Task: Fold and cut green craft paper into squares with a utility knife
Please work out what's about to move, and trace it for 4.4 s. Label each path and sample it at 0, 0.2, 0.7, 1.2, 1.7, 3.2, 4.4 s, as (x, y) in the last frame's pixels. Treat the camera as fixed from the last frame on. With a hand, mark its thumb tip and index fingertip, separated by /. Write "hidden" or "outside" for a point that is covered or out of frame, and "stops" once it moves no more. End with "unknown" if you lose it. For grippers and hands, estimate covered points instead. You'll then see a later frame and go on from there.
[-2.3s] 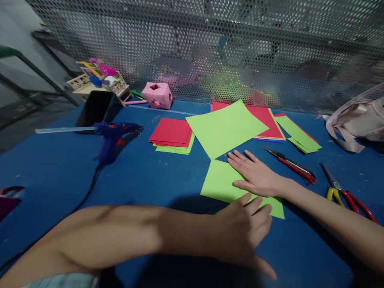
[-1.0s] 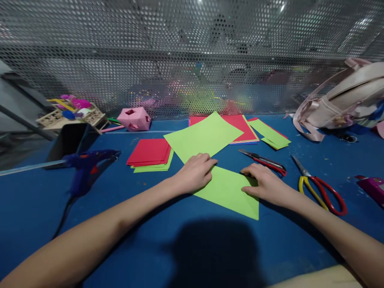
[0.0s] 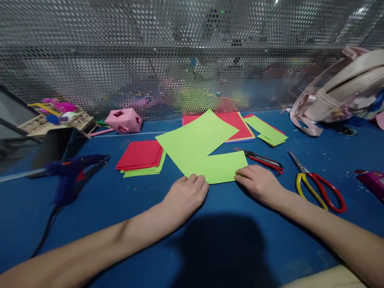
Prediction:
left hand: (195, 185)/(198, 191) (202, 192)/(207, 191) (224, 213)/(224, 191) (225, 218)/(224, 192) (209, 209)/(199, 192) (215, 180)/(218, 156) (216, 180)/(223, 156)
right hand: (241, 179)/(235, 180) (238, 183)/(231, 179) (227, 207)/(222, 187) (227, 202)/(220, 184) (246, 193)/(248, 181) (263, 163)/(258, 159) (267, 160)/(260, 154)

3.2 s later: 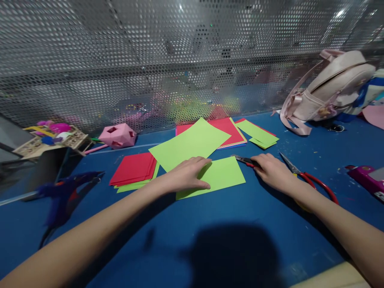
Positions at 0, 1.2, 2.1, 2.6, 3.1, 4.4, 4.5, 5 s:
folded green paper sheet: (215, 175) (215, 174) (220, 174) (219, 177) (221, 176) (224, 176) stops
red and black utility knife: (256, 166) (254, 159) (256, 161) (261, 175) (265, 186) (268, 188) (274, 190) (274, 190)
red and yellow handled scissors: (305, 178) (305, 178) (305, 178) (305, 178) (305, 178) (305, 178) (305, 178) (299, 171)
left hand: (209, 187)/(211, 163) (210, 187)/(216, 162) (209, 186)/(219, 168) (208, 186)/(215, 172) (208, 185)/(222, 166) (217, 193)/(222, 180) stops
right hand: (255, 166)/(250, 163) (258, 163)/(251, 157) (259, 164)/(254, 160) (265, 179)/(258, 173) (274, 191)/(265, 184) (280, 191)/(270, 182) (286, 185)/(278, 178) (300, 175)/(290, 170)

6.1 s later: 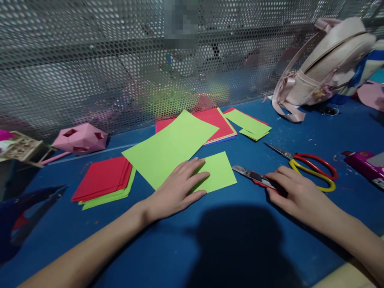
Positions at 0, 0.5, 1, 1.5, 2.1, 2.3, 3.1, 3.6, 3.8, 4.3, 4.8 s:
red and black utility knife: (265, 182) (264, 178) (252, 162) (250, 161) (250, 163) (250, 163) (257, 172) (260, 186) stops
left hand: (205, 192)/(208, 175) (206, 191)/(205, 167) (206, 192)/(205, 167) (206, 193)/(205, 167) (206, 193)/(205, 167) (206, 192)/(205, 167) (202, 185)/(203, 165) (196, 177)/(202, 160) (198, 180)/(208, 170) (202, 186)/(209, 180) (201, 188)/(213, 184)
right hand: (270, 186)/(263, 180) (268, 182)/(263, 177) (256, 165)/(253, 163) (254, 165)/(251, 163) (255, 167)/(250, 163) (256, 167)/(251, 163) (266, 177)/(258, 172) (273, 191)/(261, 184) stops

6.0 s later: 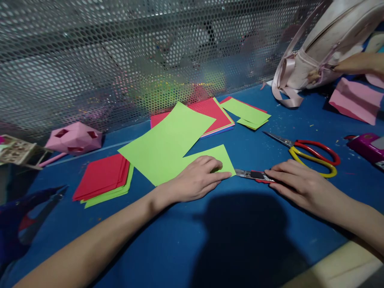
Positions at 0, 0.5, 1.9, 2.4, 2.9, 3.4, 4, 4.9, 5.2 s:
folded green paper sheet: (204, 157) (204, 156) (203, 158) (202, 158) (203, 158) (202, 159) (201, 160) (208, 168) (208, 168)
red and black utility knife: (264, 177) (262, 177) (261, 179) (259, 182) (258, 189) (255, 189) (253, 191) (249, 192) (248, 192)
left hand: (220, 181)/(231, 175) (220, 180)/(230, 173) (210, 176)/(225, 176) (210, 176)/(224, 176) (210, 176)/(224, 177) (210, 176)/(224, 177) (206, 174)/(221, 177) stops
right hand: (275, 185)/(262, 175) (274, 186)/(262, 176) (271, 186)/(259, 177) (272, 190)/(257, 180) (270, 199)/(258, 186) (268, 200)/(256, 187) (264, 201)/(252, 188) (262, 201)/(249, 189) (260, 202)/(248, 189)

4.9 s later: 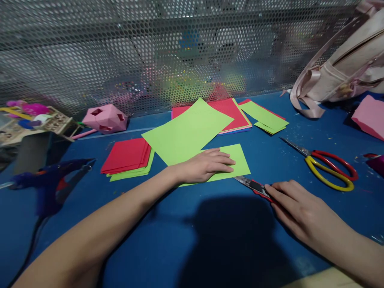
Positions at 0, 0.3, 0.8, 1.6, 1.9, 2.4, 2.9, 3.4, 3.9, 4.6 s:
red and black utility knife: (263, 191) (261, 191) (259, 192) (253, 191) (251, 191) (252, 190) (251, 191) (249, 190) (247, 193) (243, 193)
right hand: (275, 202)/(262, 189) (273, 202)/(261, 189) (272, 202)/(259, 189) (265, 202)/(253, 189) (265, 202)/(252, 189) (270, 201)/(251, 188) (267, 203)/(251, 191) (265, 204)/(250, 192) (261, 207)/(246, 194) (256, 207)/(242, 194)

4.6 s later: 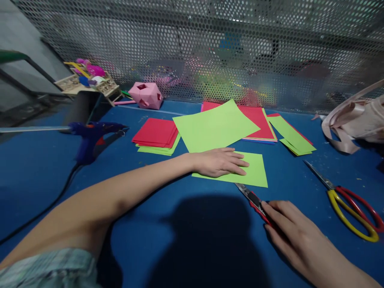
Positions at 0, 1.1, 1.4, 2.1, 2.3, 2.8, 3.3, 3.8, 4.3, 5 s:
red and black utility knife: (258, 205) (248, 202) (247, 202) (244, 201) (243, 200) (242, 201) (236, 201) (234, 200) (230, 201) (223, 199)
right hand: (270, 224)/(256, 205) (260, 221)/(248, 203) (257, 221)/(246, 202) (255, 221)/(245, 202) (253, 220)/(243, 202) (251, 220)/(241, 201) (245, 222)/(236, 203) (242, 220)/(232, 201) (237, 220)/(229, 201) (229, 219)/(224, 199)

